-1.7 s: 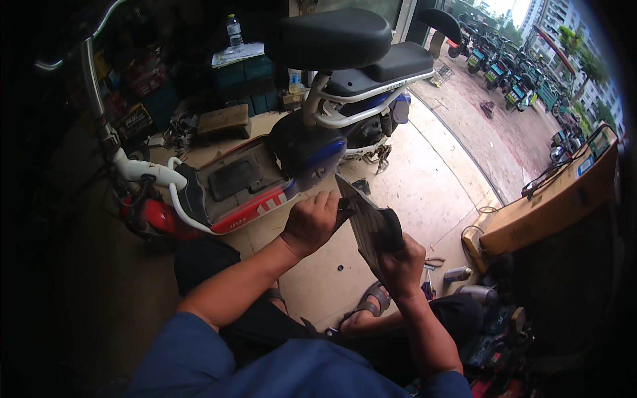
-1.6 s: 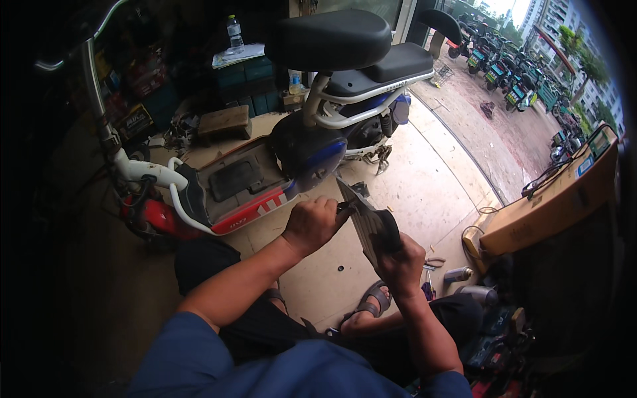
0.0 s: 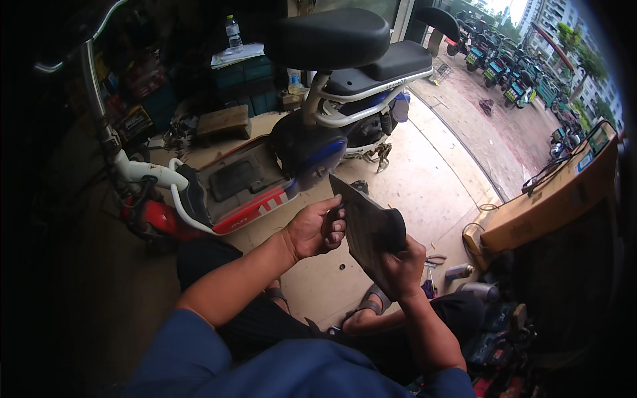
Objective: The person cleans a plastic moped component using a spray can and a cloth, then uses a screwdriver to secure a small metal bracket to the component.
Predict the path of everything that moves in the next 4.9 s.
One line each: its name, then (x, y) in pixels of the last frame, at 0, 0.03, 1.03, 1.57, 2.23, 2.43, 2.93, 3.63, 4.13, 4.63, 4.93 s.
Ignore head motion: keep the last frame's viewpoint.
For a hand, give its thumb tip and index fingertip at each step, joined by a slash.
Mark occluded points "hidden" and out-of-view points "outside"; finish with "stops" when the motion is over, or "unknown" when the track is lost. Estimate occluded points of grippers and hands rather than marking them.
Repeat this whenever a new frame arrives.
black plastic panel with metal latch: (368, 231) (369, 230) (369, 211) (363, 221) (362, 233) (363, 226) (366, 227) (367, 227) (364, 232) (359, 238) (347, 247)
left hand: (339, 196)/(344, 213) (339, 196)/(343, 213) (351, 208)/(339, 212) (342, 212)/(332, 210) (333, 176)/(340, 213) (350, 210)/(328, 215) (341, 199)/(350, 220) (346, 212)/(334, 215) (346, 213)/(332, 219) (343, 212)/(331, 222) (344, 218)/(332, 229)
right hand: (379, 240)/(385, 241) (380, 241)/(385, 241) (381, 235)/(386, 231) (373, 244)/(377, 238) (375, 243)/(378, 241) (370, 243)/(375, 237) (378, 241)/(381, 233) (382, 241)/(385, 233) (380, 238)/(381, 230) (377, 238)/(378, 231) (363, 237)/(367, 233)

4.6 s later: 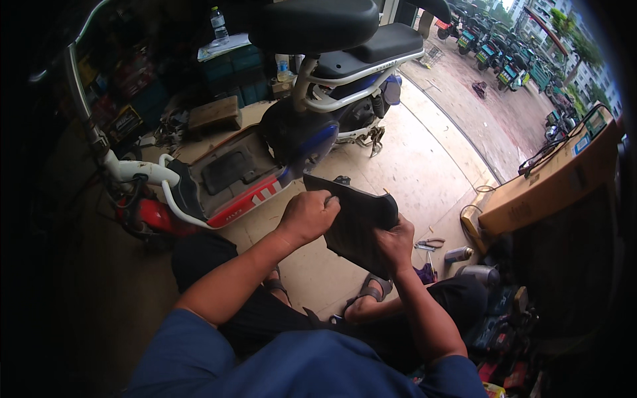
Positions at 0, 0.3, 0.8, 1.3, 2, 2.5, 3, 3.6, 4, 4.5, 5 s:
black plastic panel with metal latch: (355, 223) (344, 233) (342, 237) (328, 246) (334, 255) stops
small black-handled key: (329, 199) (335, 207) (343, 218) (351, 222) (346, 239) stops
left hand: (337, 197)/(325, 208) (339, 203)/(327, 215) (326, 204)/(308, 192) (323, 223)/(317, 215) (328, 241)/(321, 232) (338, 238)/(318, 240) (340, 236)/(321, 237) stops
right hand: (373, 222)/(374, 215) (359, 221)/(363, 218) (364, 227)/(364, 223) (367, 217)/(368, 218) (343, 240)/(351, 247) (343, 242)/(350, 247) (343, 241)/(350, 248) (343, 242)/(350, 251) (342, 239)/(349, 246) (342, 239)/(349, 248) (350, 235)/(343, 246)

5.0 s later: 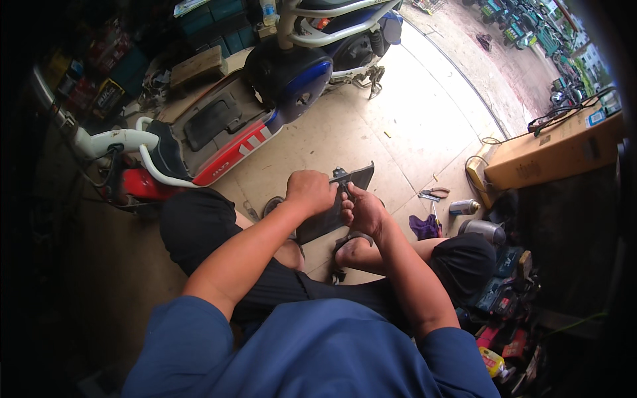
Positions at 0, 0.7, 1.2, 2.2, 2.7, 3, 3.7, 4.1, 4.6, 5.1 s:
right hand: (350, 183)/(343, 196) (345, 188)/(354, 201) (349, 193)/(359, 205) (341, 187)/(351, 195) (344, 188)/(343, 199) (350, 185)/(340, 195) (345, 192)/(354, 201) (348, 183)/(347, 201) stops

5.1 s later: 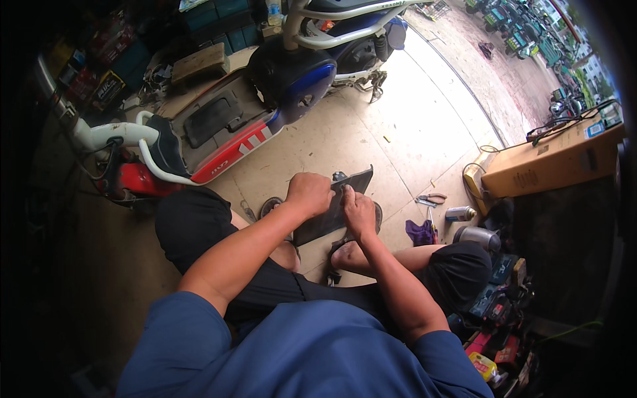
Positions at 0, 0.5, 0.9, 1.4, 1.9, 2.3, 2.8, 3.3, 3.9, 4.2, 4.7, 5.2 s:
black plastic panel with metal latch: (331, 206) (330, 204) (329, 205) (331, 207) (332, 208) (331, 206) (331, 206) (352, 196) (333, 197) (333, 196) (337, 184) (334, 192)
small black-handled key: (344, 190) (344, 188) (341, 186) (345, 191) (343, 193) (345, 191) (343, 189) (352, 202) (339, 204) (334, 198) (333, 173) (333, 179)
left hand: (334, 195)/(321, 192) (331, 192)/(320, 188) (328, 192)/(317, 188) (333, 196)/(322, 191) (334, 196)/(322, 192) (332, 194)/(321, 189) (332, 195)/(322, 190) (338, 194)/(329, 189) (320, 190)/(319, 185) (320, 181)/(323, 173) (337, 179)/(325, 179) (335, 186)/(323, 186)
right hand: (348, 186)/(347, 203) (340, 191)/(351, 198) (339, 189)/(349, 198) (347, 186)/(347, 204) (346, 190)/(344, 205) (343, 193)/(351, 204) (346, 185)/(344, 202) (359, 195)/(343, 203) (355, 194)/(367, 190) (360, 200)/(363, 198) (349, 197)/(356, 198) (348, 203)/(357, 201)

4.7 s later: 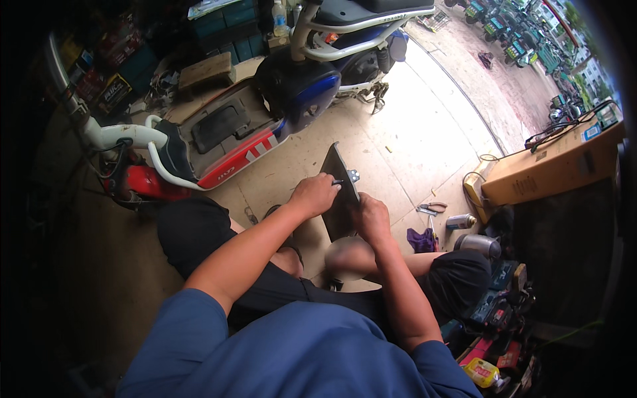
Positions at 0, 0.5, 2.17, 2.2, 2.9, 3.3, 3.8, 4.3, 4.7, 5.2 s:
black plastic panel with metal latch: (340, 192) (337, 200) (333, 201) stops
left hand: (340, 187)/(328, 187) (338, 194)/(326, 194) (333, 190)/(315, 192) (332, 190)/(314, 190) (332, 186)/(318, 196) (326, 189)/(318, 187) (329, 190)/(316, 189) (327, 189)/(317, 201) (327, 189)/(316, 187) (314, 186)/(312, 172)
right hand: (352, 205)/(358, 206) (351, 211)/(359, 209) (342, 198)/(345, 201) stops

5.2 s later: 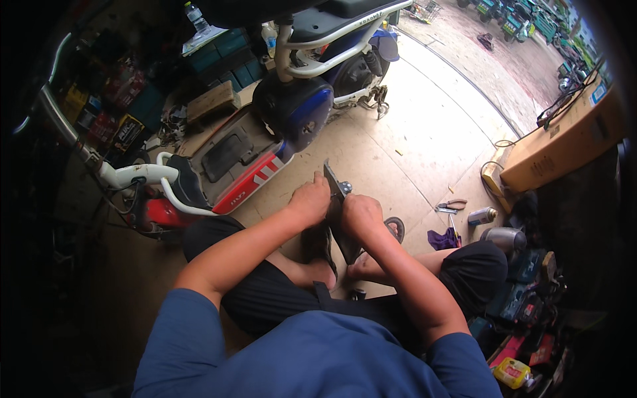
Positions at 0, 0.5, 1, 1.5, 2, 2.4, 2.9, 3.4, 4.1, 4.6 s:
left hand: (322, 200)/(319, 187) (324, 198)/(324, 195) (331, 197)/(325, 195) (338, 200)/(325, 202) (336, 203)/(327, 208) (333, 205)/(322, 207) (332, 207)/(323, 216) (331, 206)/(320, 206) (320, 202)/(318, 190) (328, 195)/(326, 193)

